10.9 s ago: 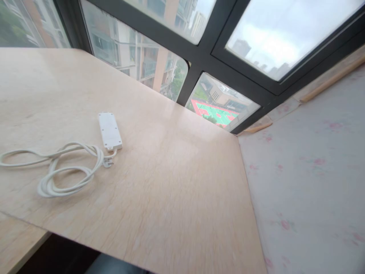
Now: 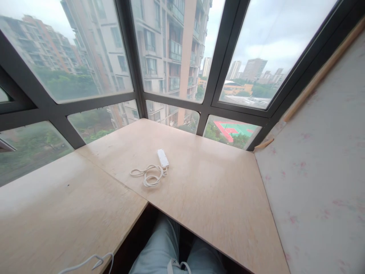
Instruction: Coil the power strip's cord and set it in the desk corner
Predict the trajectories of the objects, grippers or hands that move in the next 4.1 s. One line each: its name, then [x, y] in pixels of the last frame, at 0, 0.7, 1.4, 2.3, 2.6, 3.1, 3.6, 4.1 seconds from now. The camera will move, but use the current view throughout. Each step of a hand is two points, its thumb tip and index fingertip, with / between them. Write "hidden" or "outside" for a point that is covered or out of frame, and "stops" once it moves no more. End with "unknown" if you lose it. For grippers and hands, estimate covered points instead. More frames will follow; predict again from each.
white power strip with cord: [163, 158] [163, 158] [163, 158] [166, 157] [175, 162] [189, 172] [196, 175] [201, 176]

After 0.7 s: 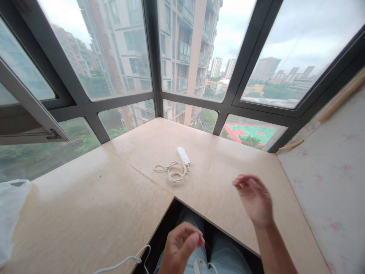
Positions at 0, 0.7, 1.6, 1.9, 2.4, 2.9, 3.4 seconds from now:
white power strip with cord: [184, 156] [184, 156] [189, 154] [200, 159] [216, 169] [225, 172] [229, 172]

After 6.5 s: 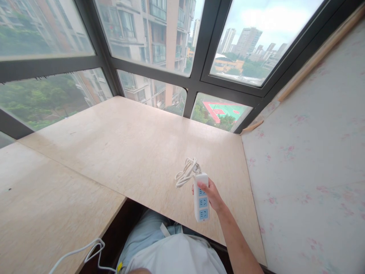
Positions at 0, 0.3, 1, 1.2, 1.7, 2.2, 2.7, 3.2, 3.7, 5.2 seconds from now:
white power strip with cord: [201, 198] [203, 199] [199, 201] [198, 202] [208, 210] [202, 204] [197, 204] [193, 204] [189, 203] [161, 164]
right hand: [198, 182]/[197, 182] [198, 183]/[198, 184] [189, 193]/[190, 191] [188, 193]/[188, 190] [194, 192]/[192, 192] [191, 182]/[189, 183] [189, 183]/[185, 184] [185, 188]/[183, 176] [186, 188]/[184, 178] [205, 186]/[204, 181]

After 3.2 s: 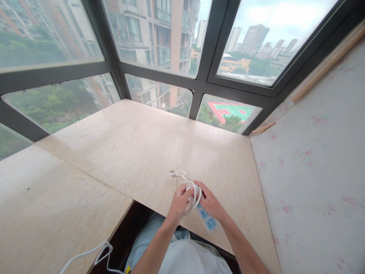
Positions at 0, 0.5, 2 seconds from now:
white power strip with cord: [202, 210] [197, 209] [168, 167]
left hand: [193, 187]/[195, 188] [190, 186]/[192, 186] [153, 170]/[158, 167]
right hand: [193, 193]/[190, 181] [194, 193]/[191, 183] [214, 191]/[212, 185]

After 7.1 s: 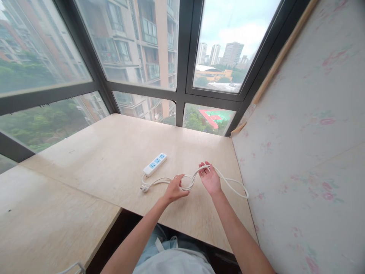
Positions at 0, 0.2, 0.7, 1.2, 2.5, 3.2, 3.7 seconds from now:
white power strip with cord: [155, 164] [155, 163] [155, 163] [152, 162] [153, 165] [149, 168] [150, 168]
left hand: [186, 192]/[185, 176] [188, 189]/[184, 174] [186, 172]/[181, 174] [181, 164]/[181, 172] [167, 165]/[164, 177] [168, 183]/[165, 182] [154, 173]/[151, 184]
right hand: [210, 164]/[206, 163] [212, 164]/[207, 163] [206, 158]/[205, 159] [205, 169]/[203, 168] [178, 180]/[175, 176] [175, 185]/[175, 179] [177, 182]/[175, 175]

